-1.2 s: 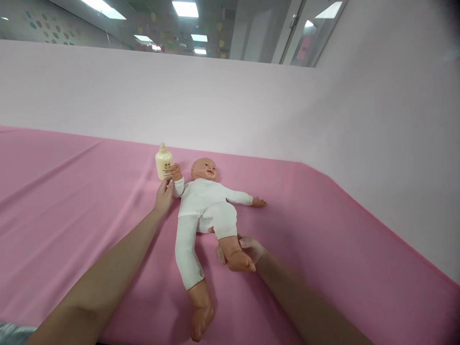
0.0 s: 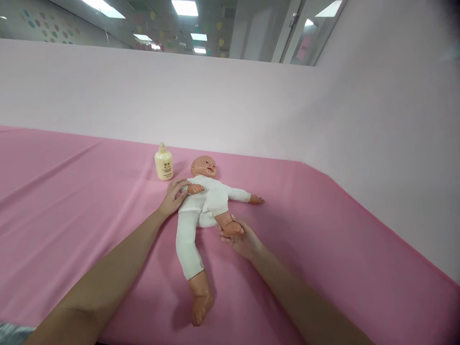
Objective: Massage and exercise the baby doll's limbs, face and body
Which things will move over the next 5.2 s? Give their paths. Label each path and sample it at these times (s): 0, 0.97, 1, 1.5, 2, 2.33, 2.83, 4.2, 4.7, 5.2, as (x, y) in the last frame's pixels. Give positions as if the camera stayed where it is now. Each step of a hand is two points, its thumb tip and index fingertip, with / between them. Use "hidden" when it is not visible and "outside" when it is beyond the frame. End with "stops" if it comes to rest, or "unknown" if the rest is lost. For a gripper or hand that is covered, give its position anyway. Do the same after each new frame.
left hand: (187, 189)/(190, 184) (190, 192)/(194, 186) (190, 192)/(194, 186) (191, 194)/(190, 184) (171, 179)/(169, 176) (176, 181)/(168, 177) unknown
right hand: (229, 217)/(223, 223) (226, 216)/(219, 224) (226, 216)/(220, 223) (228, 220)/(221, 226) (246, 283)/(214, 271) (253, 298)/(217, 281) (266, 296)/(224, 290) (230, 227)/(216, 238) (245, 281)/(214, 274) (233, 225)/(224, 235)

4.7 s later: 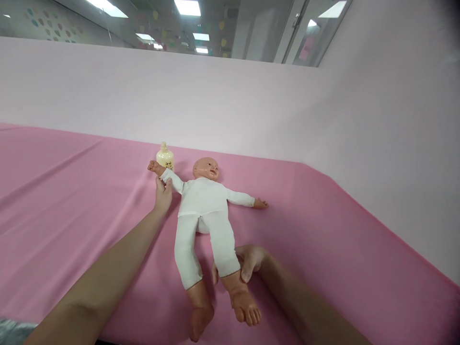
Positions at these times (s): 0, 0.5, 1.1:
left hand: (170, 178)/(166, 174) (188, 195)/(194, 186) (187, 192)/(190, 183)
right hand: (245, 286)/(213, 278) (233, 228)/(224, 238) (234, 230)/(224, 242)

